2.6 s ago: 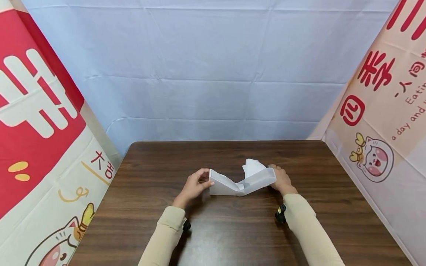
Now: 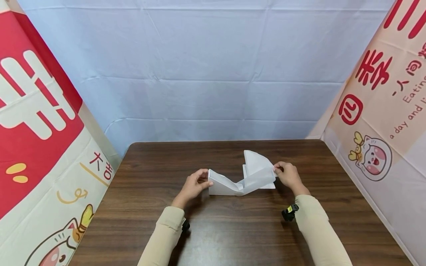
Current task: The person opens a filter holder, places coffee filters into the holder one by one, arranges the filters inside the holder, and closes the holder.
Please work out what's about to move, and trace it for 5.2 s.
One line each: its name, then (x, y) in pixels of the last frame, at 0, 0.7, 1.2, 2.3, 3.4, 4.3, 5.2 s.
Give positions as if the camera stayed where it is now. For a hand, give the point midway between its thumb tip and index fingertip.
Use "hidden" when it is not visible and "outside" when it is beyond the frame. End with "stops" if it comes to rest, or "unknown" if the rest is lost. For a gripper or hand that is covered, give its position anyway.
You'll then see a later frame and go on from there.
white paper coffee filter: (258, 164) (256, 158) (253, 156) (240, 157) (231, 170) (225, 175) (223, 176)
right hand: (279, 168) (278, 163) (275, 161) (264, 162) (254, 170) (248, 174) (245, 177)

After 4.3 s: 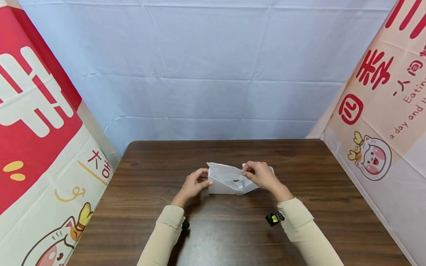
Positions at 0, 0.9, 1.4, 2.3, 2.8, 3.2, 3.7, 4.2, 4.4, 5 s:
right hand: (248, 174) (245, 177) (245, 179) (244, 184) (243, 186) (243, 186) (242, 187) (241, 185) (240, 183) (240, 173)

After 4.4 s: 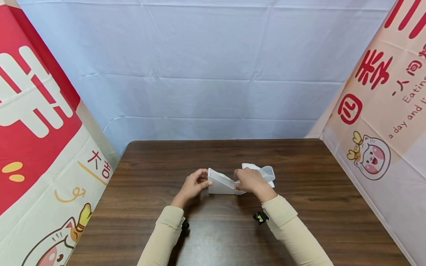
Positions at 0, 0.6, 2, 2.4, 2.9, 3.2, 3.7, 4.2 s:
right hand: (240, 183) (240, 173) (257, 164) (261, 163) (268, 161) (273, 160) (280, 161) (278, 168)

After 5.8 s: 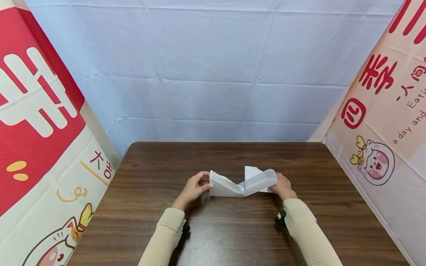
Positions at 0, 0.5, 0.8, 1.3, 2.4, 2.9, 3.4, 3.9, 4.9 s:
white paper coffee filter: (256, 174) (257, 172) (258, 171) (257, 164) (254, 154) (250, 154) (245, 159) (240, 164) (236, 169)

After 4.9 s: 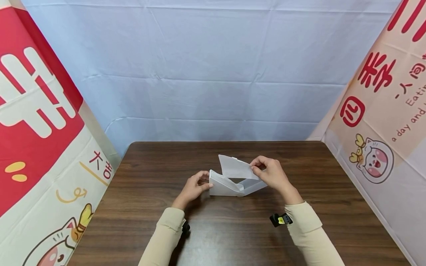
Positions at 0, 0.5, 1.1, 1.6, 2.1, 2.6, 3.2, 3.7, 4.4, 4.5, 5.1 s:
white paper coffee filter: (235, 168) (232, 174) (227, 180) (225, 180) stops
right hand: (256, 168) (252, 170) (248, 174) (246, 178) (245, 180) (244, 180) (244, 178) (243, 177) (240, 180) stops

